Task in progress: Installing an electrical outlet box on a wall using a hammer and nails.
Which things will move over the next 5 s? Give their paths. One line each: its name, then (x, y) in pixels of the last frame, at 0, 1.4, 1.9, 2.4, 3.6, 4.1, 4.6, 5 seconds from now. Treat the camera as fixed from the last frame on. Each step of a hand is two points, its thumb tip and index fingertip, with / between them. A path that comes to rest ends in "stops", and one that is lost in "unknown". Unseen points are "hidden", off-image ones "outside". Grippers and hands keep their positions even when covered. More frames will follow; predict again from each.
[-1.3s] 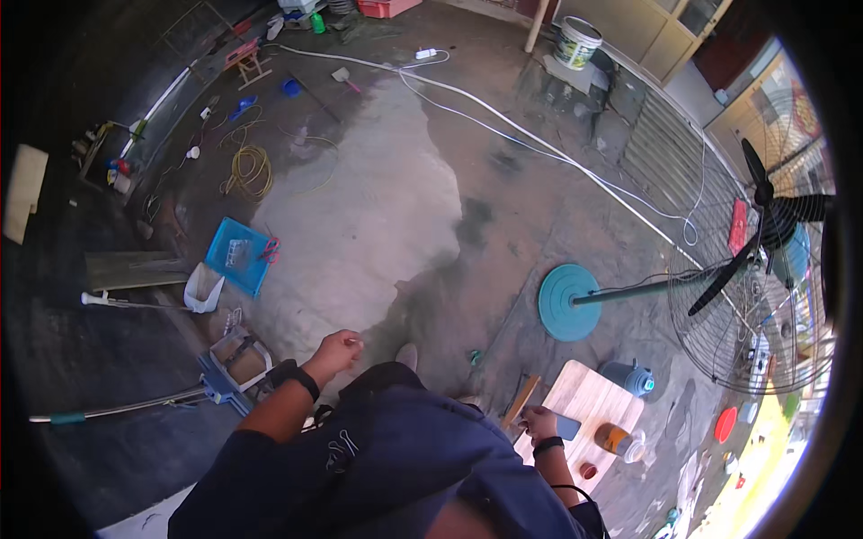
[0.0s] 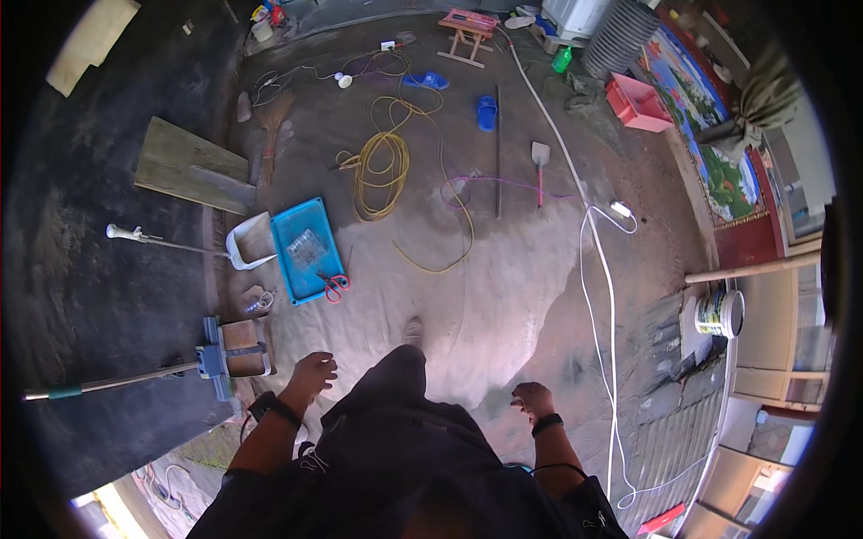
left hand: (332, 364)/(333, 359) (291, 82)/(292, 90) (286, 36)/(286, 44) (281, 10)/(281, 15) outside outside outside outside
right hand: (517, 390)/(516, 389) (468, 63)/(466, 66) (427, 21)/(429, 25) outside outside outside stops

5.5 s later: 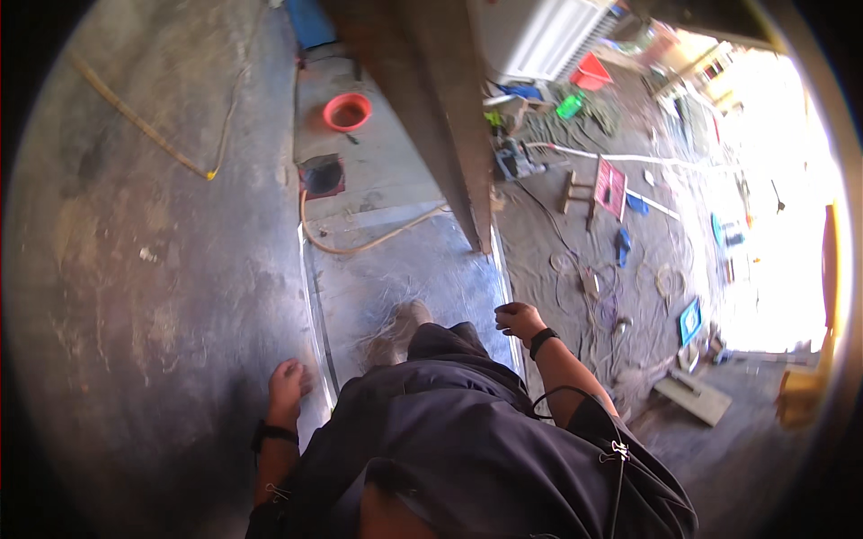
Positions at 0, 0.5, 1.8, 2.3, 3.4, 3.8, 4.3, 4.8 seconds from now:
left hand: (299, 367)/(298, 362) (379, 329)/(373, 324) (538, 188)/(529, 189) (534, 160)/(526, 163) (450, 68)/(442, 69) (435, 83)/(430, 90) (394, 47)/(390, 55) (344, 33)/(341, 40)
right hand: (498, 316)/(495, 313) (557, 351)/(555, 349) (645, 252)/(643, 254) (634, 169)/(631, 171) (523, 49)/(522, 54) (461, 31)/(461, 34) (439, 9)/(440, 14) (452, 6)/(450, 9)

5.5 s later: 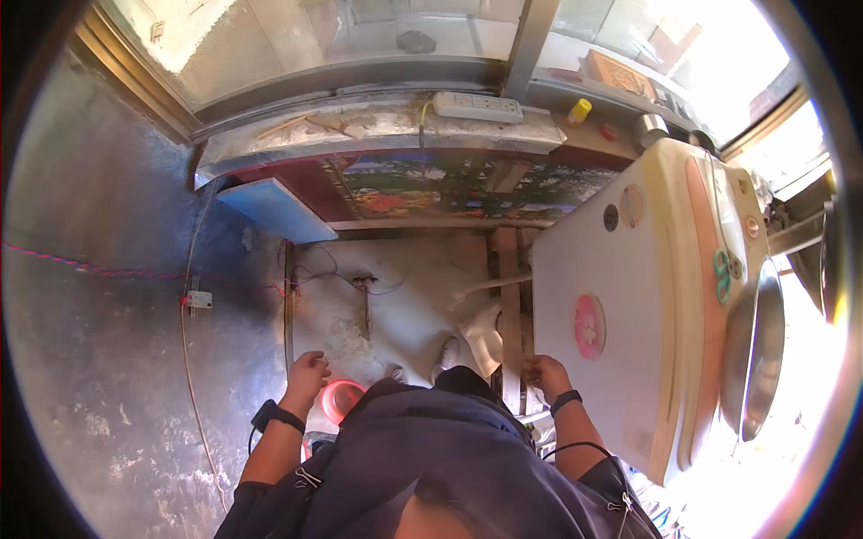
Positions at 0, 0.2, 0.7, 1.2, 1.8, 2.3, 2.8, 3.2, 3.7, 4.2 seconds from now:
left hand: (324, 362)/(322, 355) (334, 336)/(333, 331) (353, 319)/(352, 317) (359, 351)/(358, 347) (377, 377)/(375, 382) (392, 405)/(390, 410) (352, 323)/(352, 325) (353, 314)/(351, 314) (355, 331)/(350, 328) (364, 332)/(360, 332)
right hand: (534, 365)/(527, 362) (535, 349)/(533, 342) (504, 390)/(502, 383) (451, 409)/(454, 409) (466, 410)/(463, 412) (473, 406)/(470, 407) (489, 307)/(484, 305) (497, 275)/(495, 273) (514, 273)/(515, 269) (509, 271)/(511, 266)

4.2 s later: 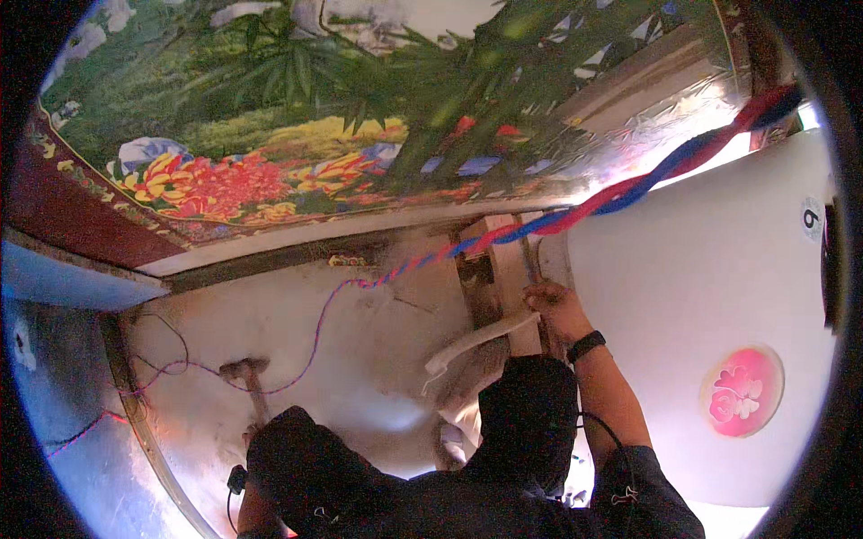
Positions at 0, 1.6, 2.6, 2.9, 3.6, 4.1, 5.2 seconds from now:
wooden-handled hammer: (254, 391) (192, 412) (175, 411) (160, 410) (125, 403) (274, 310) (329, 334)
white power strip: hidden hidden hidden hidden (787, 194) (617, 256) (559, 273)
left hand: (273, 429)/(266, 428) (212, 437)/(222, 446) (209, 449)/(212, 454) (198, 445)/(202, 453) (224, 467)/(209, 467) (346, 428)/(320, 433) (337, 411)/(322, 416)

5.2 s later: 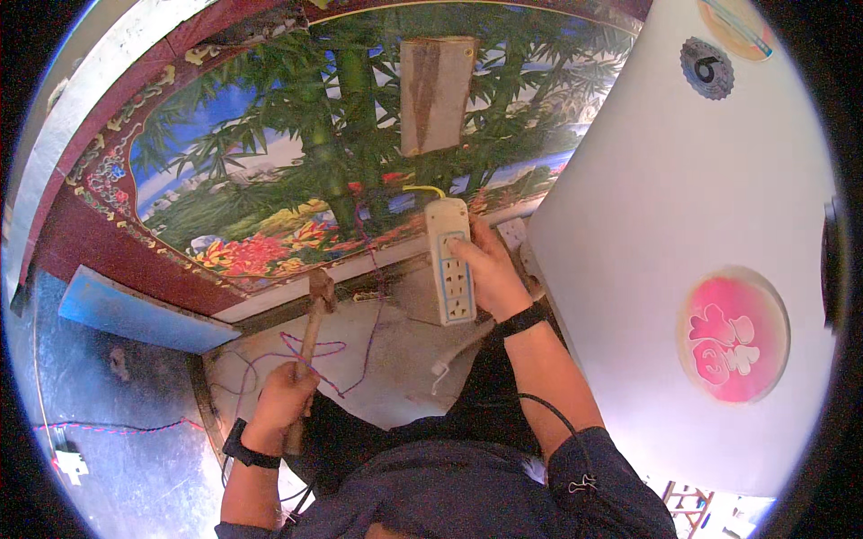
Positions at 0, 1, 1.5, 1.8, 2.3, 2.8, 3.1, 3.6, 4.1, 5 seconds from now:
wooden-handled hammer: (313, 327) (279, 333) (257, 332) (237, 324) (230, 323) (253, 317) (277, 318) (300, 321) (316, 320) (320, 318)
white power strip: (450, 261) (511, 197) (535, 190) (526, 191) (499, 191) (466, 144) (452, 114) (446, 104) (438, 105) (430, 98)
left hand: (319, 376)/(313, 382) (261, 373)/(258, 366) (250, 370)/(239, 362) (231, 367)/(218, 362) (236, 371)/(219, 367) (263, 373)/(246, 371) (282, 377)/(266, 374) (305, 381)/(285, 376) (316, 383)/(297, 378) (319, 380)/(301, 375)
right hand: (455, 241)/(451, 218) (537, 168)/(523, 154) (580, 159)/(559, 139) (573, 163)/(550, 141) (532, 160)/(518, 141) (480, 120)/(477, 99) (476, 89)/(467, 71) (471, 78)/(462, 62) (454, 77)/(454, 65) (451, 74)/(465, 67)

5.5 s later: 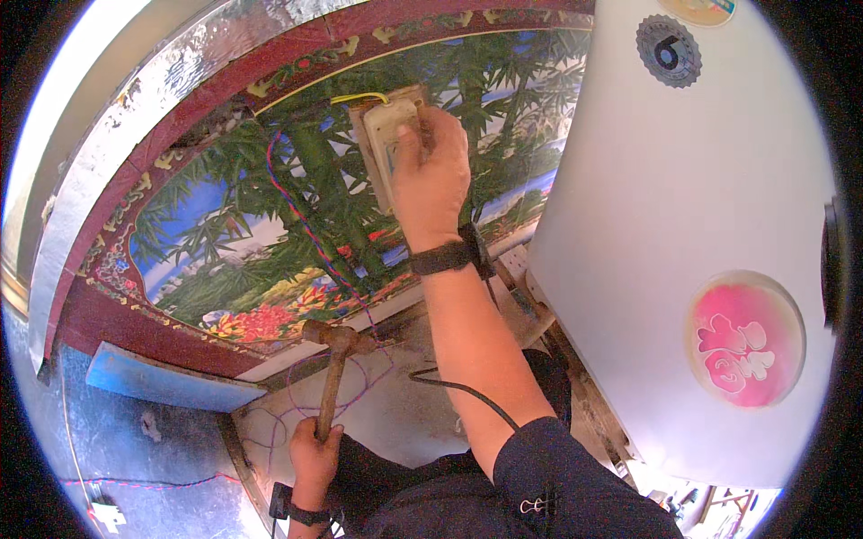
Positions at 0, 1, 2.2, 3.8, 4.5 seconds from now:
wooden-handled hammer: (333, 375) (338, 380) (339, 384) (336, 371) (371, 264)
white power strip: (391, 148) (400, 131) (395, 128) (394, 126) (388, 124)
left hand: (339, 431)/(323, 428) (345, 440)/(327, 440) (344, 442)/(327, 437) (349, 439)/(331, 434) (365, 321)/(340, 305)
right hand: (404, 132)/(424, 114) (375, 135)/(424, 99) (373, 135)/(417, 98) (369, 142)/(421, 109) (376, 137)/(417, 104)

